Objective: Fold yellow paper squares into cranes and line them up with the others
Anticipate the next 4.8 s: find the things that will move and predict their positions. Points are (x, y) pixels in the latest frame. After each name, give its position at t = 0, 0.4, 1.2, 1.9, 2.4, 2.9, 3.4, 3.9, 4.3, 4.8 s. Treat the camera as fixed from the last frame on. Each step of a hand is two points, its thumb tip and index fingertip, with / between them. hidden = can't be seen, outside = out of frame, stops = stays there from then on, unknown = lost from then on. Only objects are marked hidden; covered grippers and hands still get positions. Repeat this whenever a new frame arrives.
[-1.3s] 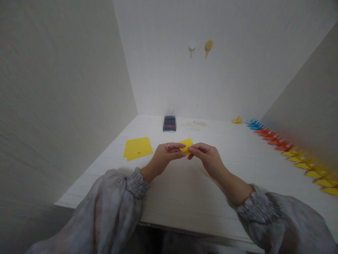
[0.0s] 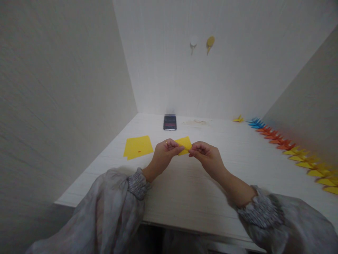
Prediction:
left hand: (184, 148)/(179, 148) (182, 146)/(178, 148) (181, 145)/(175, 147) (180, 144)/(172, 148) (180, 143)/(172, 140) (186, 151)/(175, 142) (181, 144)/(173, 140) (180, 144)/(171, 140) (182, 147)/(174, 142) (182, 147)/(173, 142)
right hand: (189, 150)/(192, 151) (190, 149)/(194, 150) (189, 151)/(194, 147) (190, 150)/(196, 147) (190, 150)/(196, 147) (185, 152)/(190, 148) (187, 152)/(191, 145) (190, 147)/(191, 149) (185, 152)/(186, 158) (185, 153)/(187, 157)

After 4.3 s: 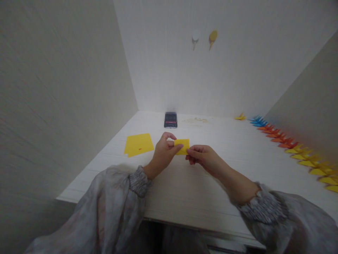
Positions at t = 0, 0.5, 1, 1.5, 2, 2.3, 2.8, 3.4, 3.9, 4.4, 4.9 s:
folded yellow origami paper: (182, 147) (182, 146) (184, 145) (186, 151) (187, 158) (188, 160) (188, 155) (189, 157) (190, 148) (192, 150) (192, 150)
left hand: (183, 144)/(175, 140) (183, 144)/(175, 139) (181, 141)/(175, 137) (186, 148)/(181, 137) (190, 158)/(185, 141) (191, 159)/(186, 143) (191, 157)/(186, 143) (190, 163)/(187, 142) (188, 156)/(184, 142) (189, 157)/(189, 145) (191, 156)/(193, 149)
right hand: (186, 150)/(188, 156) (186, 151)/(188, 155) (188, 148)/(190, 155) (194, 154)/(193, 144) (196, 168)/(192, 161) (192, 163)/(190, 162) (192, 151)/(192, 157) (191, 150)/(194, 154) (194, 150)/(195, 151) stops

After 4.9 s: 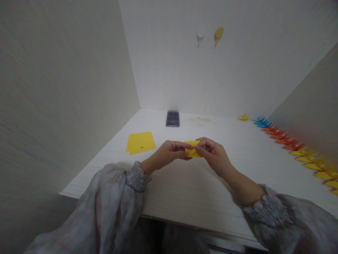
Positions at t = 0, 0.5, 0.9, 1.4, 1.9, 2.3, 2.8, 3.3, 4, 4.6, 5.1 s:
left hand: (192, 155)/(194, 148) (192, 157)/(190, 148) (191, 154)/(188, 147) (190, 154)/(187, 147) (190, 153)/(187, 147) (190, 153)/(188, 149) (190, 155)/(189, 149) (190, 156)/(186, 148) (192, 159)/(185, 148) (188, 155)/(182, 145) (192, 156)/(182, 145)
right hand: (195, 147)/(198, 150) (195, 148)/(199, 150) (194, 147)/(197, 149) (194, 148)/(195, 152) (193, 147)/(196, 151) (193, 146)/(196, 151) (193, 146)/(199, 145) (189, 152)/(196, 142) (190, 153)/(193, 143) (194, 148)/(198, 140) (191, 149)/(195, 142)

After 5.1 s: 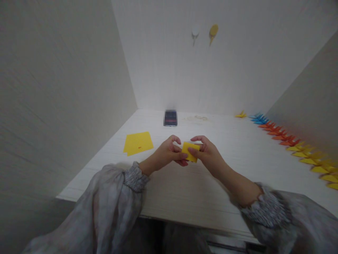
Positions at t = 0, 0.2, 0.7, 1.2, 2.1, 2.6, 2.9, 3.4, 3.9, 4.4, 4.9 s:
folded yellow origami paper: (191, 151) (189, 151) (188, 148) (189, 149) (189, 143) stops
left hand: (189, 155)/(179, 144) (188, 155)/(177, 143) (188, 154)/(177, 143) (187, 154)/(176, 142) (186, 146)/(184, 142) (184, 142)/(185, 142) (186, 148)/(183, 136) (187, 150)/(184, 137) (188, 150)/(184, 137) stops
right hand: (188, 148)/(192, 141) (190, 147)/(193, 141) (186, 153)/(189, 140) (191, 152)/(193, 139) (193, 147)/(192, 145) (193, 150)/(191, 148) (193, 152)/(190, 152) (195, 147)/(194, 148) (193, 145)/(195, 147) stops

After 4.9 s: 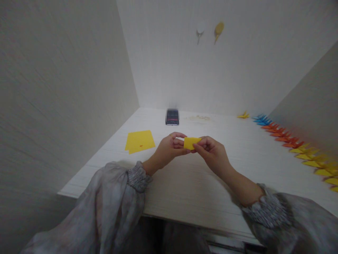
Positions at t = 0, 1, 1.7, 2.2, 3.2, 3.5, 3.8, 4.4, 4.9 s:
folded yellow origami paper: (191, 143) (189, 147) (190, 150) (191, 151) (192, 147) (192, 148) stops
left hand: (191, 152)/(186, 138) (191, 154)/(186, 144) (191, 162)/(188, 144) (190, 164)/(186, 146) (187, 143)/(186, 141) (186, 141)/(188, 142) stops
right hand: (194, 144)/(198, 147) (191, 147)/(197, 137) (192, 149)/(198, 137) (194, 150)/(197, 137) (190, 148)/(193, 142) (192, 148)/(192, 142) (194, 147)/(190, 142) (194, 148)/(191, 148) (194, 148)/(191, 150)

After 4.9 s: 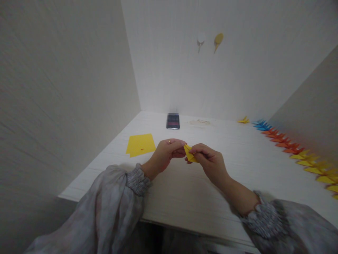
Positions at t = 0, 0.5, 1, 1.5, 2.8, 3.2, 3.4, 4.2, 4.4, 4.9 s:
folded yellow origami paper: (190, 154) (189, 155) (192, 153) (191, 152) (192, 153) (191, 152) (193, 154) (191, 147) stops
left hand: (185, 143)/(186, 146) (186, 144)/(186, 150) (188, 148)/(186, 148) (189, 151)/(188, 151) (189, 150)/(191, 152) (183, 142)/(186, 150) (188, 147)/(186, 152) (185, 143)/(184, 148) (185, 143)/(184, 145) (189, 151)/(188, 146)
right hand: (193, 152)/(190, 154) (193, 155)/(188, 156) (191, 152)/(194, 150) (191, 151)/(193, 144) (193, 149)/(192, 153) (195, 148)/(194, 151) (193, 149)/(193, 152) (197, 143)/(195, 140) (194, 147)/(193, 143) (194, 148)/(194, 145)

